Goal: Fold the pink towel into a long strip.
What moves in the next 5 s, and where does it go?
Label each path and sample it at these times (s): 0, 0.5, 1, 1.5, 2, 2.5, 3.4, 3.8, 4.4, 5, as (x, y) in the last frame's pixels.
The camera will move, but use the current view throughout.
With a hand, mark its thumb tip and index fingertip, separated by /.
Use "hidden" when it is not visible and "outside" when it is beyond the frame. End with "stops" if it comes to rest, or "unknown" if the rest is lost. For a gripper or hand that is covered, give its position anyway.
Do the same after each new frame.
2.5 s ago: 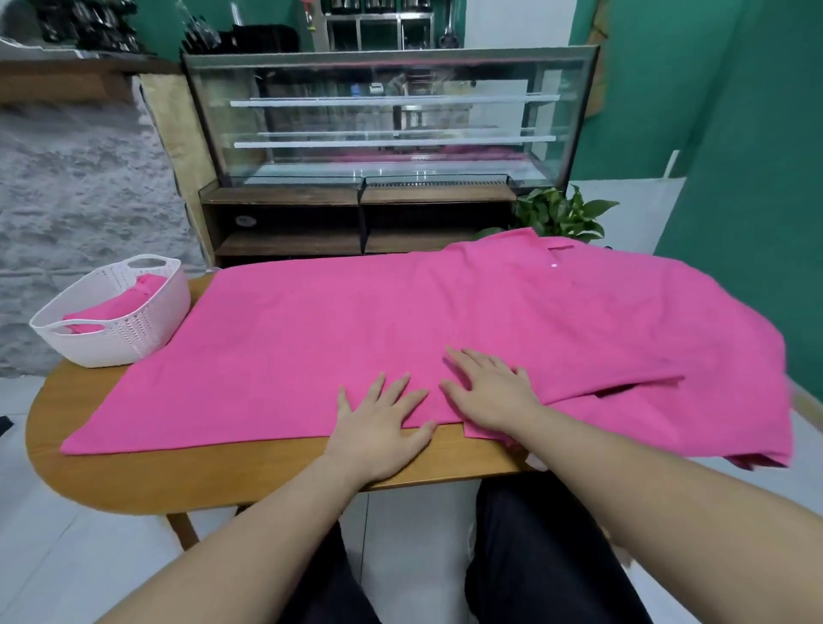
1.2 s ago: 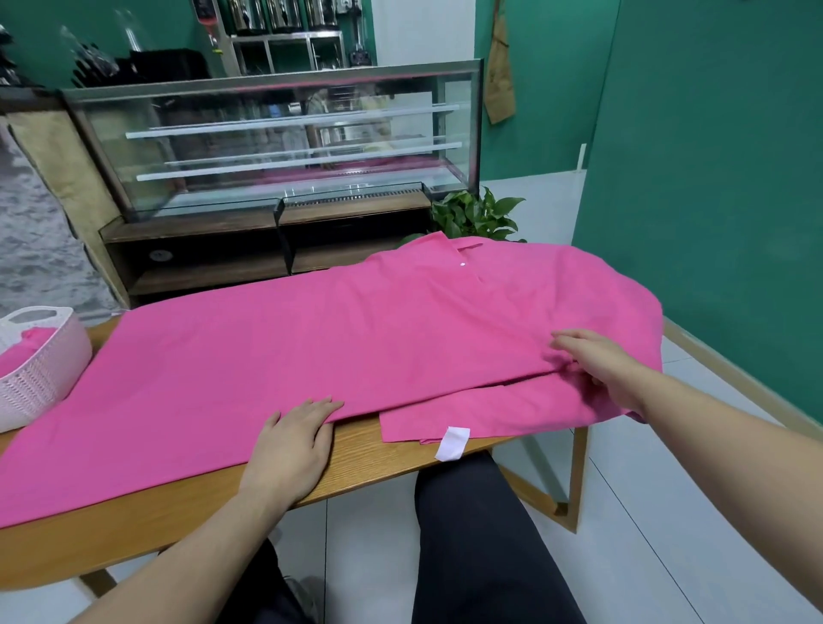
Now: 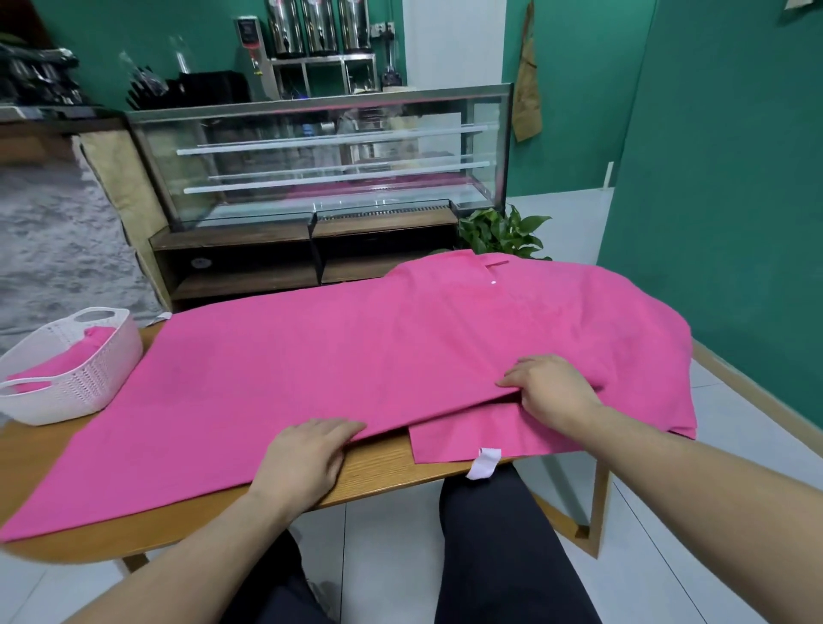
pink towel: (321, 367) (330, 354) (327, 360) (332, 368) (337, 373) (350, 379) (343, 394) (343, 379) (345, 378) (345, 364)
left hand: (336, 452)/(355, 432) (207, 449)/(236, 432) (222, 480)/(212, 449) (180, 465)/(191, 448) (173, 478)/(187, 477) (235, 471)/(212, 466) (244, 420)/(217, 449) (225, 367)/(204, 395) (274, 370)/(264, 371) (260, 309)/(248, 317)
right hand: (528, 393)/(495, 383) (551, 386)/(536, 391) (507, 401)/(489, 372) (536, 370)/(525, 362) (525, 389)/(524, 379) (530, 400)/(557, 392) (528, 397)/(525, 384) (462, 341)/(478, 335) (433, 338)/(442, 336) (385, 280)/(393, 281)

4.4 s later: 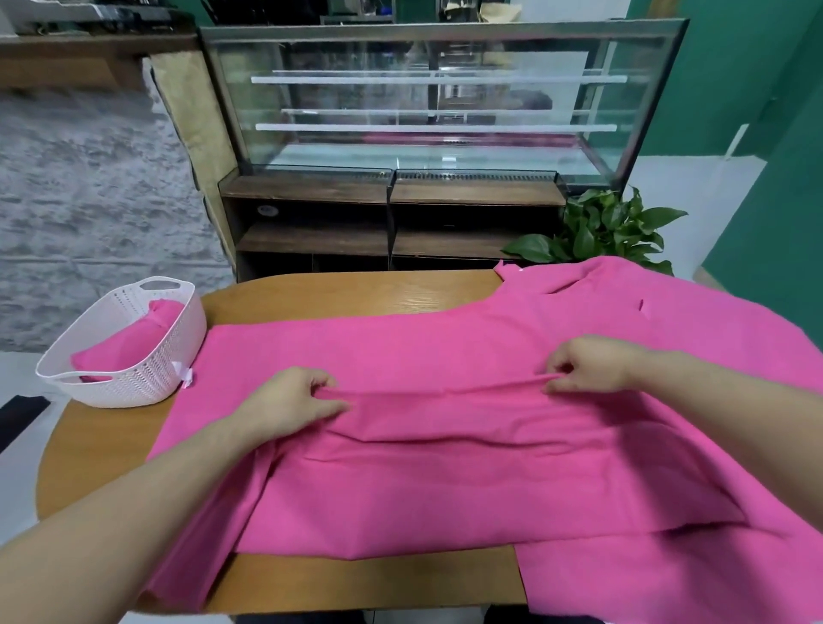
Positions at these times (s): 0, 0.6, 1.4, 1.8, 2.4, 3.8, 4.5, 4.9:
pink towel: (431, 425) (427, 395) (390, 394) (386, 389) (387, 397) (385, 413) (385, 418) (391, 412)
left hand: (351, 403)/(338, 402) (335, 309)/(323, 318) (314, 321)/(313, 326) (295, 360)/(287, 340) (267, 412)/(269, 404) (189, 427)/(186, 415) (183, 437)/(194, 431) (183, 429)/(193, 430)
right hand: (545, 391)/(554, 388) (487, 295)/(496, 297) (437, 295)/(441, 297) (423, 312)/(413, 296) (346, 380)/(334, 368) (252, 352)/(260, 356) (227, 359)/(236, 356) (272, 356)/(279, 352)

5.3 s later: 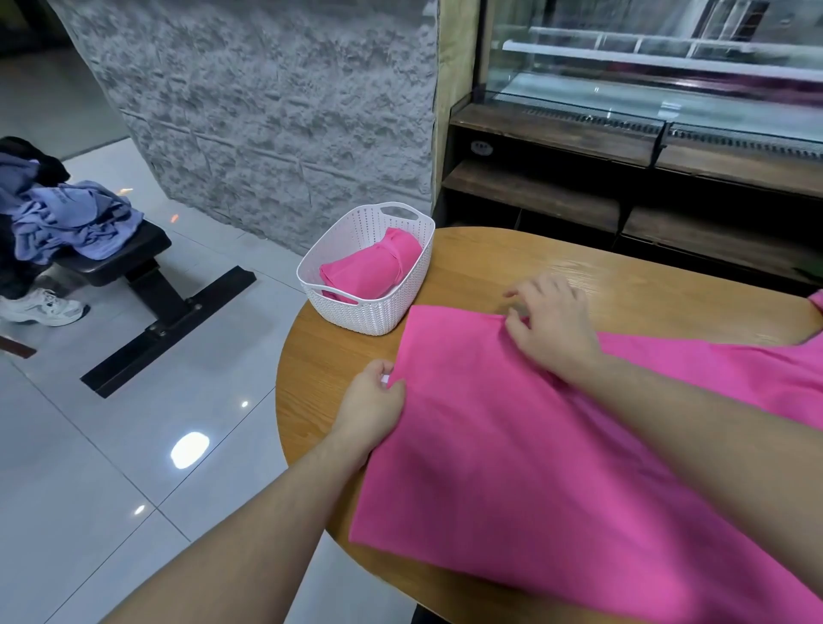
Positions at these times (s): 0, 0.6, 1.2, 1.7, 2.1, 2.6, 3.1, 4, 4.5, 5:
pink towel: (669, 463) (686, 461) (694, 483) (687, 484) (659, 470) (653, 469) (651, 457) (668, 453) (670, 448) (709, 451)
left hand: (400, 378)/(406, 379) (410, 389)/(391, 370) (367, 427)/(386, 407) (494, 427)/(499, 406) (510, 377)/(505, 367) (513, 372)/(510, 345) (521, 376)/(508, 344) (664, 396)/(639, 347) (821, 428)/(809, 393) outside
right hand: (510, 314)/(507, 299) (473, 385)/(465, 352) (486, 474)/(478, 427) (561, 459)/(523, 419) (659, 367)/(653, 339) (699, 351)/(715, 343) (733, 320)/(751, 335) outside outside outside

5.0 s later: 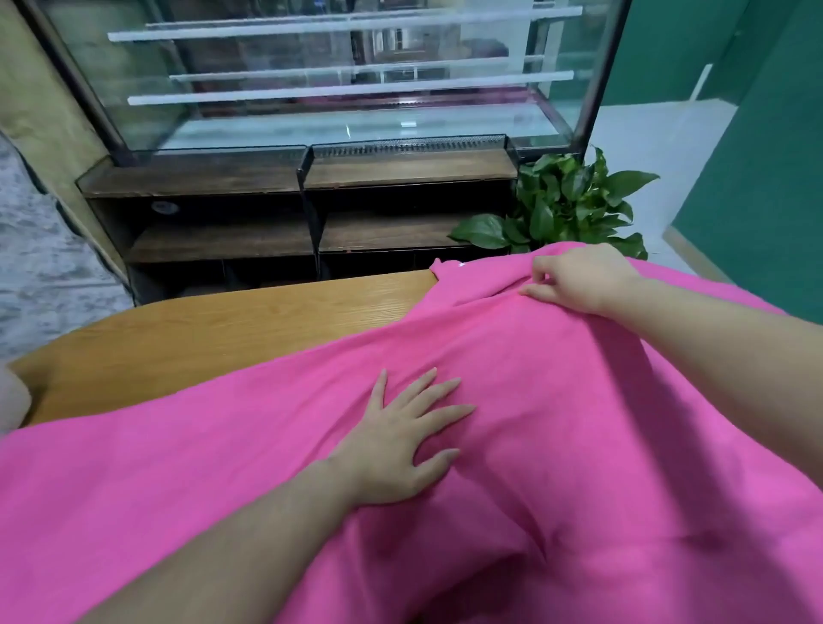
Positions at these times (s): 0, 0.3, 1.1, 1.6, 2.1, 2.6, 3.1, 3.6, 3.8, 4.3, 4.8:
pink towel: (341, 463) (347, 462) (400, 464) (436, 475) (453, 478) (448, 468) (447, 455) (452, 449) (451, 446) (413, 459) (359, 479)
left hand: (453, 445)/(470, 401) (459, 353)/(463, 331) (523, 293)/(512, 280) (533, 271)/(519, 272) (533, 272)/(523, 274) (546, 285)/(545, 288) (559, 290)/(553, 268) (532, 270)/(573, 239) (537, 271)/(575, 237) (519, 329)/(517, 316) (438, 466)/(432, 415)
right hand: (520, 285)/(541, 281) (525, 289)/(533, 287) (572, 323)/(592, 323) (614, 399)/(630, 408) (684, 445)/(693, 457) (673, 431)/(656, 430) (669, 403)/(663, 376) (634, 377)/(620, 383) (650, 368)/(635, 355) (621, 370)/(610, 329) (562, 431)/(535, 387)

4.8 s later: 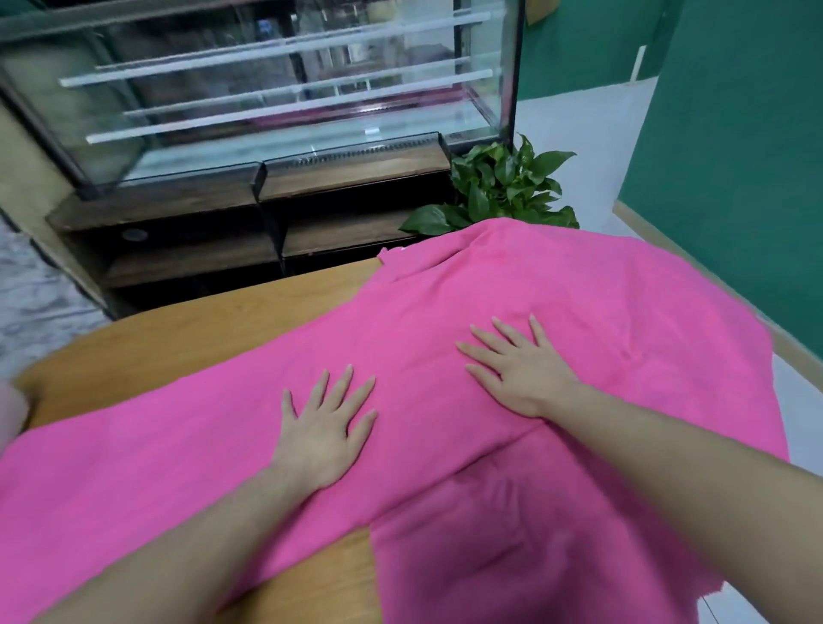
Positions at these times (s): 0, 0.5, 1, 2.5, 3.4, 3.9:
pink towel: (309, 431) (283, 457) (267, 461) (251, 457) (233, 444) (245, 395)
left hand: (371, 409)/(372, 375) (328, 480)/(326, 431) (223, 529)/(207, 481) (158, 592)/(200, 527) (157, 434)/(162, 431) (156, 420)/(157, 415)
right hand: (470, 366)/(457, 340) (388, 457)/(373, 415) (436, 427)/(425, 391) (487, 444)/(434, 424) (321, 392)/(321, 381) (304, 328)/(311, 327)

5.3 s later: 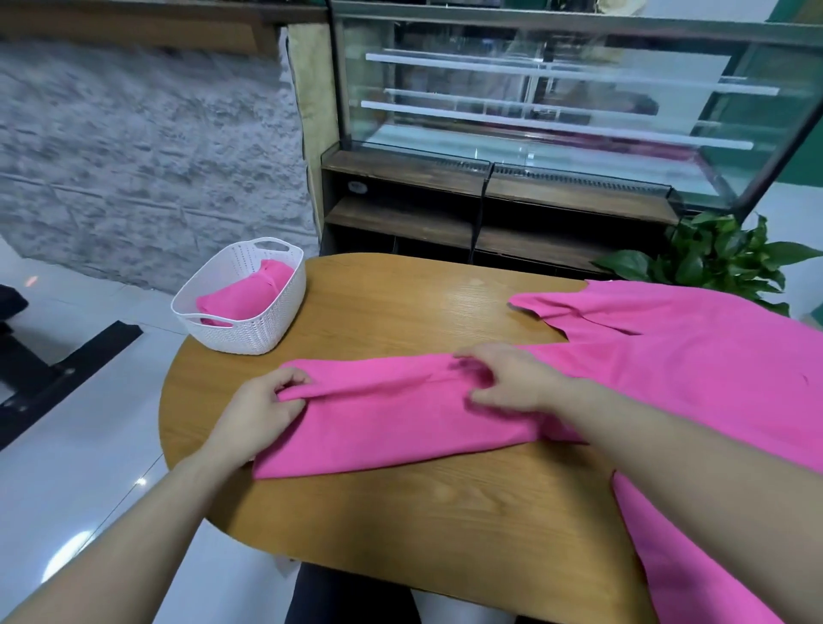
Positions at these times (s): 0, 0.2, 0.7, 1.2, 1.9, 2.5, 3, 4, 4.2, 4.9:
pink towel: (482, 405) (480, 409) (470, 399) (470, 401) (480, 399) (481, 391) (477, 390) (466, 394) (483, 388) (548, 363)
left hand: (297, 405)/(314, 393) (303, 398)/(313, 373) (287, 399)/(275, 366) (265, 398)/(285, 390) (291, 408)/(292, 386) (428, 402)/(421, 375) (433, 404)/(420, 370) (535, 390)/(542, 378) (586, 379)/(595, 363) (762, 356)/(757, 346)
right hand: (469, 397)/(456, 356) (407, 398)/(398, 353) (378, 348)/(390, 351) (379, 363)/(387, 357) (501, 374)/(509, 368) (502, 343)/(509, 341) (546, 345)/(547, 344) (621, 393)/(597, 370) (666, 403)/(647, 372) (779, 363)/(765, 347)

